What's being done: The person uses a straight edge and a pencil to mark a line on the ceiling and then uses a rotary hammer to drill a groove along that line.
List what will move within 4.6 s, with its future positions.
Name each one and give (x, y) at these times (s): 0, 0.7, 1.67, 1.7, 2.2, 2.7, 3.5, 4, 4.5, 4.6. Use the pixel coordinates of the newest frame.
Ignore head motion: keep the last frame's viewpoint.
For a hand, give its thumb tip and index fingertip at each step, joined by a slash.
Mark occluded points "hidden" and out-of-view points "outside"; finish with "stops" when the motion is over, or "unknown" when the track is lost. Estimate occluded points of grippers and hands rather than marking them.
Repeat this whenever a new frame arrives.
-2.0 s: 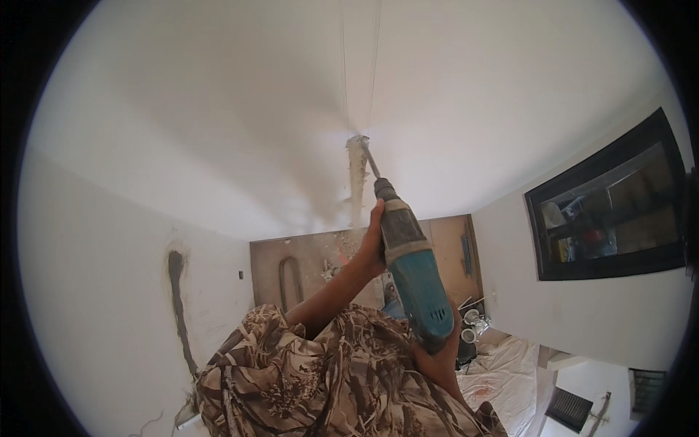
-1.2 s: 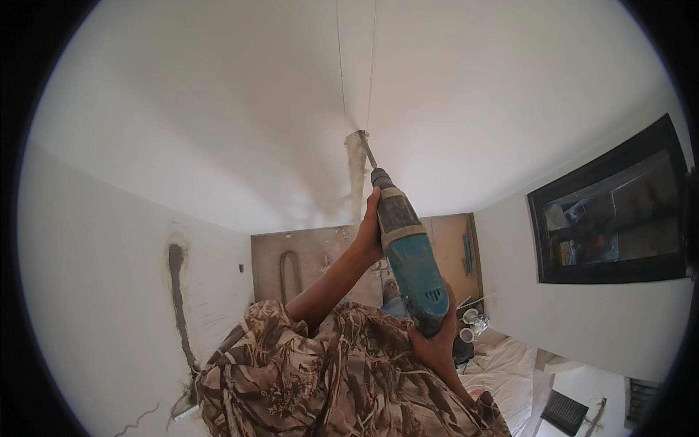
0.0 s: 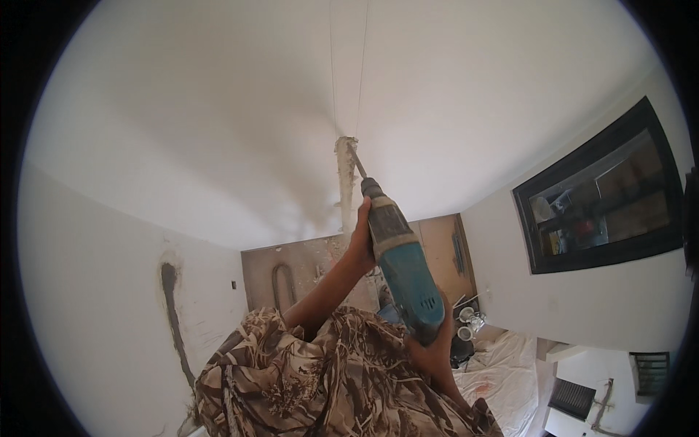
teal Makita rotary hammer: (399, 251) (413, 243) (386, 258) (385, 258) (371, 238) (393, 254) (399, 251) (414, 248) (417, 235) (419, 242)
left hand: (366, 196)/(393, 206) (377, 186)/(404, 198) (352, 199)/(381, 210) (352, 199)/(381, 210) (343, 183)/(373, 195) (361, 194)/(391, 206) (367, 192)/(396, 203) (378, 186)/(406, 199) (381, 177)/(408, 190) (381, 185)/(408, 196)
right hand: (411, 333)/(438, 284) (429, 326)/(458, 278) (396, 344)/(424, 300) (395, 345)/(423, 301) (379, 324)/(408, 277) (402, 343)/(434, 299) (412, 336)/(440, 287) (420, 336)/(454, 290) (433, 324)/(459, 274) (433, 332)/(459, 284)

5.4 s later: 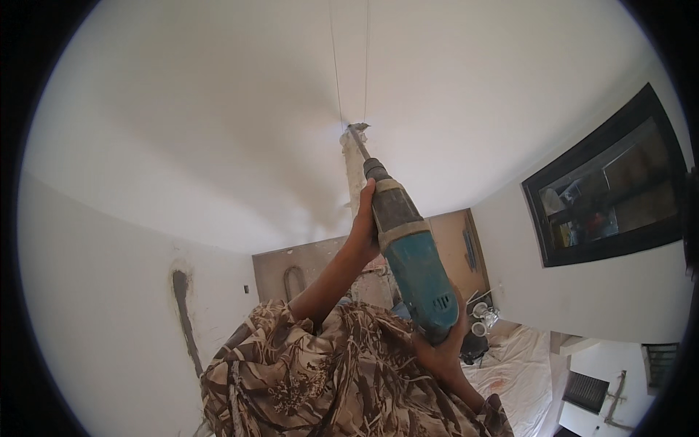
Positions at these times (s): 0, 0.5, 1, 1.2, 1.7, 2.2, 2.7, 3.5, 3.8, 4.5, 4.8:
teal Makita rotary hammer: (406, 239) (408, 265) (384, 249) (381, 242) (421, 260) (426, 230) (439, 250) (415, 217) (435, 194) (455, 143) (455, 109)
left hand: (369, 181)/(397, 193) (367, 201)/(398, 209) (351, 185)/(382, 196) (350, 181)/(381, 193) (380, 195)/(411, 205) (382, 171)/(413, 181) (395, 191)/(425, 197) (378, 170)/(406, 179) (378, 154)/(416, 159) (385, 118)/(427, 108) (378, 105)/(415, 91)
right hand: (418, 332)/(450, 285) (420, 354)/(452, 308) (395, 345)/(426, 295) (392, 338)/(422, 287) (429, 350)/(461, 305) (448, 323)/(476, 266) (461, 337)/(486, 284) (434, 291)/(458, 243) (464, 264)/(480, 211) (502, 192)/(505, 131) (504, 143)/(496, 99)

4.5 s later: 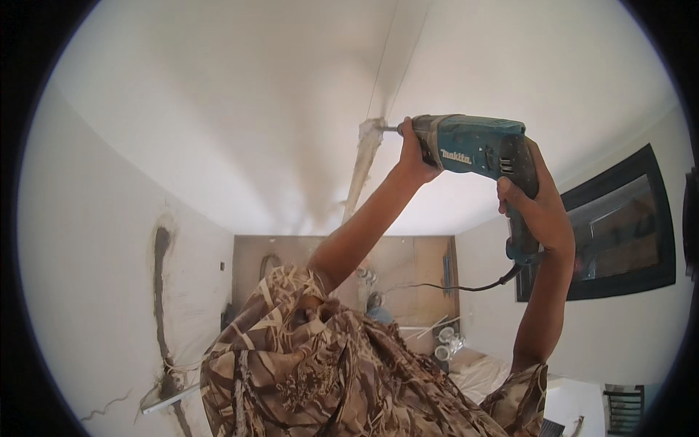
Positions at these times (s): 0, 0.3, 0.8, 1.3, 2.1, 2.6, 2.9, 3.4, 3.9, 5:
teal Makita rotary hammer: (467, 147) (472, 121) (479, 183) (440, 129) (431, 256) (452, 267) (460, 276) (461, 268) (456, 240) (450, 231)
left hand: (409, 118)/(446, 119) (404, 106)/(439, 102) (416, 149)/(445, 151) (374, 119)/(408, 111) (395, 209)/(414, 220) (428, 205)/(444, 222) (439, 203)/(455, 222) (442, 196)/(458, 216) (435, 179)/(450, 198) (421, 169)/(442, 185)
right hand: (504, 183)/(512, 141) (510, 147)/(509, 116) (522, 229)/(525, 187) (486, 150)/(480, 115) (454, 322)/(471, 281) (448, 348)/(482, 311) (447, 357)/(487, 322) (447, 354)/(491, 320) (453, 321)/(487, 286) (454, 319)/(484, 278)

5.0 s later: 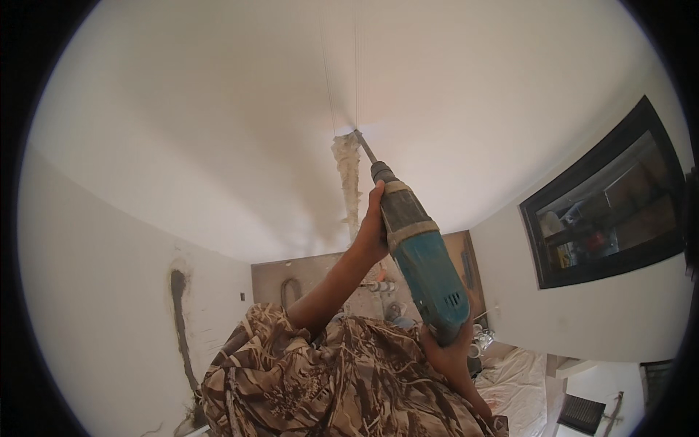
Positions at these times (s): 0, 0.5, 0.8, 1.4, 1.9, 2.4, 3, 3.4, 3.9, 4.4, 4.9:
teal Makita rotary hammer: (416, 241) (412, 265) (413, 265) (405, 244) (419, 262) (419, 256) (424, 258) (417, 280) (405, 284) (405, 296) (402, 296)
left hand: (379, 182)/(408, 194) (374, 206)/(401, 217) (373, 196)/(401, 208) (368, 185)/(399, 198) (381, 192)/(410, 205) (378, 187)/(405, 199) (397, 193)/(418, 207) (395, 210)/(416, 224) (386, 208)/(411, 226) (389, 217)/(413, 237) (396, 213)/(417, 238)
right hand: (429, 332)/(459, 286) (423, 347)/(455, 304) (422, 354)/(457, 307) (417, 336)/(451, 285) (423, 351)/(462, 306) (425, 348)/(464, 299) (421, 337)/(457, 297) (407, 364)/(449, 322) (387, 369)/(434, 331) (382, 380)/(430, 345) (372, 379)/(421, 347)

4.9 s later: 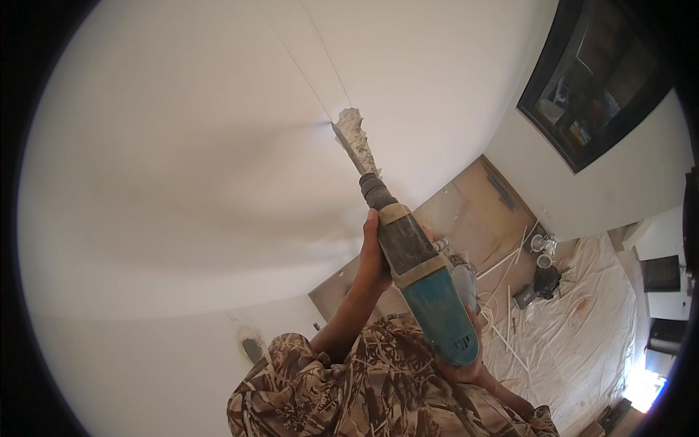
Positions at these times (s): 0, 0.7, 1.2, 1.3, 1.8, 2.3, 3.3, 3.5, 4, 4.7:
teal Makita rotary hammer: (422, 275) (410, 246) (411, 257) (411, 260) (399, 236) (420, 234) (470, 198) (463, 196) (449, 172) (465, 162)
left hand: (371, 209)/(407, 216) (360, 189)/(394, 193) (355, 195)/(391, 198) (353, 195)/(391, 198) (349, 176)/(386, 181) (367, 179)/(401, 181) (405, 145)/(433, 147) (391, 146)/(423, 146) (368, 133)/(407, 127) (387, 139)/(416, 134)
right hand: (434, 358)/(466, 309) (430, 332)/(457, 277) (429, 349)/(457, 290) (431, 351)/(459, 293) (422, 331)/(451, 268) (448, 321)/(472, 266) (509, 289)/(526, 246) (499, 289)/(519, 244) (511, 263)/(530, 195) (530, 233)/(528, 175)

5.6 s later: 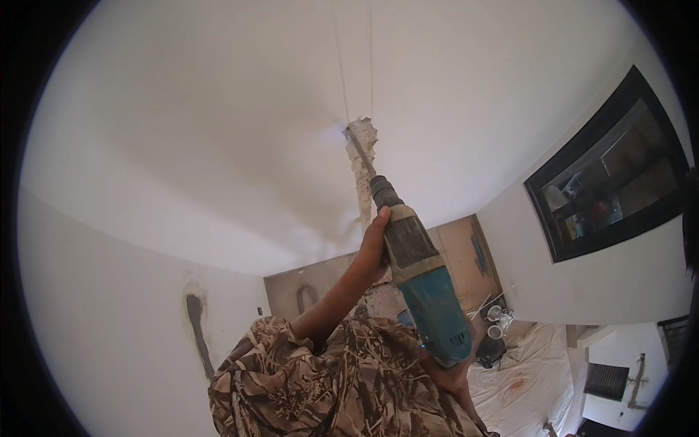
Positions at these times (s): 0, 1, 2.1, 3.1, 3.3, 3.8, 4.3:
teal Makita rotary hammer: (421, 272) (413, 305) (440, 259) (513, 151) (483, 92) (434, 55) (485, 100)
left hand: (383, 207)/(404, 216) (384, 248)/(403, 257) (401, 209)/(423, 218) (430, 119)/(458, 125) (400, 90)/(434, 90) (361, 85)/(398, 69) (396, 110)/(434, 98)
right hand: (419, 353)/(459, 314) (412, 376)/(448, 340) (455, 331)/(486, 288) (582, 207)/(579, 147) (552, 112)/(545, 66) (472, 43)/(466, 19) (561, 126)/(537, 61)

